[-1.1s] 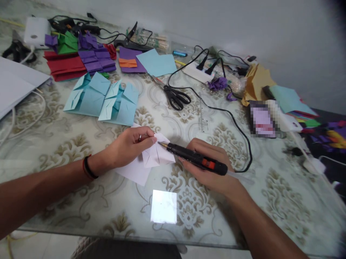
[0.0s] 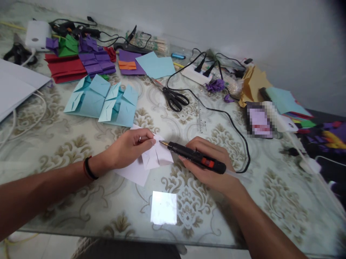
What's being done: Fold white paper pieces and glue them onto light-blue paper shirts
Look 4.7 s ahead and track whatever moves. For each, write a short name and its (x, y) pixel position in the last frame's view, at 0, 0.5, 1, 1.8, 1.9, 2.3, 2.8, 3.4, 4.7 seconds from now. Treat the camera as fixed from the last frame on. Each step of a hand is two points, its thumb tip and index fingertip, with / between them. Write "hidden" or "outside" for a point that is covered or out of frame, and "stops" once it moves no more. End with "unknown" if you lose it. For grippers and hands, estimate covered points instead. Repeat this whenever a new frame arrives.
black hot glue gun: (197, 158) (205, 149) (190, 137) (193, 135) stops
folded white paper piece: (157, 154) (157, 152) (155, 153) (160, 165) (161, 165) (163, 165) (166, 168) (172, 174) (165, 176)
left hand: (156, 141)/(152, 148) (156, 141)/(151, 147) (155, 141)/(152, 147) (162, 156)/(166, 152) (162, 155)/(166, 151) (162, 151)/(160, 155) (161, 146)/(157, 151) (159, 139)/(153, 150) (166, 178)/(163, 154)
right hand: (183, 155)/(190, 161) (186, 149)/(195, 156) (197, 142)/(196, 131) (172, 160)/(168, 150) (173, 160)/(169, 150) (174, 158)/(170, 149) (180, 156)/(169, 159) (171, 169)/(184, 161) (168, 169)/(174, 169)

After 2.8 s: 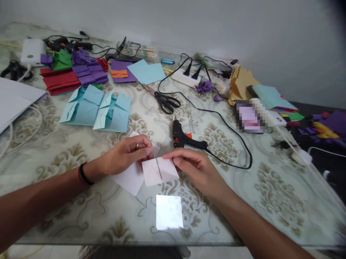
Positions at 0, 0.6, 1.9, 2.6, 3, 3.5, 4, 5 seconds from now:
folded white paper piece: (159, 170) (165, 175) (158, 177) (152, 185) (153, 186) (152, 188) (153, 190) (154, 176)
left hand: (153, 149)/(150, 154) (150, 143)/(146, 154) (158, 180)/(156, 157) (156, 181)/(170, 145) (155, 182)/(170, 145) (153, 185)/(172, 156) (152, 186)/(173, 159) (157, 170)/(163, 160)
right hand: (171, 157)/(162, 161) (163, 170)/(176, 162) (160, 171)/(167, 171) (156, 172)/(155, 173) (174, 156)/(174, 167) (173, 157)/(172, 157) (179, 153)/(173, 158) (158, 169)/(165, 180)

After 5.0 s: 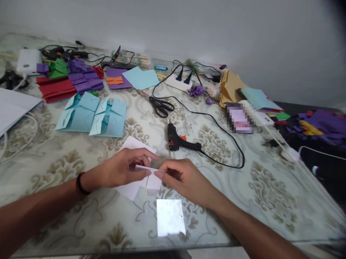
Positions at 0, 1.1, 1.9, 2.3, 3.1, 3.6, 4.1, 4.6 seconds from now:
black hot glue gun: (177, 140) (177, 140) (177, 140) (177, 140) (177, 140) (177, 140) (177, 141) (197, 142)
folded white paper piece: (150, 179) (148, 180) (148, 182) (149, 181) (145, 153) (145, 154) (144, 153) (137, 146)
flat white paper sheet: (131, 165) (131, 165) (131, 165) (131, 165) (130, 166) (125, 161) stops
left hand: (153, 173)/(159, 163) (152, 178)/(142, 182) (151, 176)/(139, 182) (151, 177)/(138, 183) (149, 155)/(143, 157) (148, 161)/(146, 155) (146, 159)/(145, 155) (140, 149)/(138, 147)
right hand: (155, 172)/(162, 183) (152, 175)/(159, 185) (154, 174)/(161, 178) (154, 171)/(160, 177) (183, 143)/(179, 159) (197, 132)/(198, 146) (185, 147)/(179, 139) (187, 148)/(191, 153)

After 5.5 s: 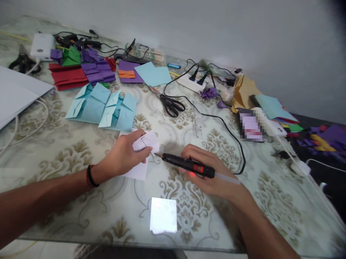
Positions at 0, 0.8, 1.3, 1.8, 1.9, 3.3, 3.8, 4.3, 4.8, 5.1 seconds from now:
black hot glue gun: (189, 165) (188, 165) (188, 164) (191, 163) (191, 163) (194, 159) (189, 163) (185, 163) (188, 162) (190, 162)
right hand: (182, 168)/(187, 169) (183, 168)/(188, 170) (183, 167)/(189, 169) (186, 166)/(192, 169) (185, 165)/(192, 168) (185, 159)/(193, 164) (177, 163)/(186, 166) (176, 164)/(185, 168) (180, 162)/(190, 169) (181, 161)/(192, 167)

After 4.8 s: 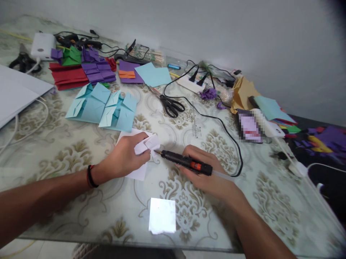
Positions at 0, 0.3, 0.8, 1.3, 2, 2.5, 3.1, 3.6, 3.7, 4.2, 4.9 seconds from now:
black hot glue gun: (187, 163) (189, 162) (190, 161) (189, 161) (198, 151) (192, 141) stops
folded white paper piece: (149, 145) (147, 143) (146, 142) (146, 141) (147, 143) (149, 145) (161, 161) (166, 166) (166, 167) (164, 170) (160, 173)
flat white paper sheet: (132, 155) (132, 155) (132, 155) (132, 155) (132, 155) (132, 155) (134, 148) (140, 148) stops
left hand: (146, 150)/(148, 148) (146, 149)/(146, 149) (145, 148)/(145, 150) (145, 148)/(145, 149) (147, 148)/(145, 148) (150, 150)/(148, 147) (164, 163)/(165, 166) (166, 168)/(169, 172) (166, 169)/(168, 174) (166, 172)/(161, 180) (166, 170)/(156, 179)
right hand: (179, 163)/(189, 169) (181, 161)/(191, 168) (180, 162)/(190, 166) (180, 160)/(187, 164) (182, 152)/(192, 158) (192, 147)/(192, 139) (169, 172)/(171, 168) (167, 171)/(174, 174) (166, 170)/(174, 174) (167, 170)/(176, 176) (170, 168)/(174, 178)

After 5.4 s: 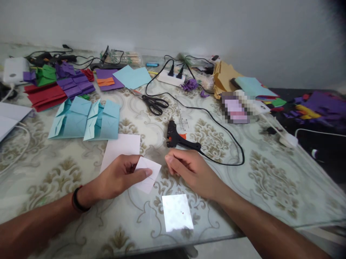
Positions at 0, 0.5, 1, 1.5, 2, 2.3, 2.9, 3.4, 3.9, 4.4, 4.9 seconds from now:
folded white paper piece: (147, 174) (151, 174) (153, 176) (152, 177) (148, 177) (147, 178) (152, 175) (148, 170) (149, 169) (150, 164) (153, 170)
left hand: (153, 171)/(150, 179) (154, 170)/(153, 182) (155, 174)/(153, 182) (153, 175)/(152, 184) (153, 176)/(150, 182) (154, 175)/(147, 182) (154, 173)/(156, 180) (154, 166)/(152, 174) (156, 177)/(154, 174) (153, 171)/(147, 176) (151, 182)/(157, 174)
right hand: (164, 156)/(174, 174) (153, 170)/(166, 180) (153, 177)/(164, 181) (153, 174)/(164, 180) (153, 173)/(164, 179) (150, 181)/(161, 184) (152, 178)/(164, 183) (153, 169)/(151, 158) (152, 168)/(151, 159) (160, 162)/(154, 152) (163, 168)/(151, 154)

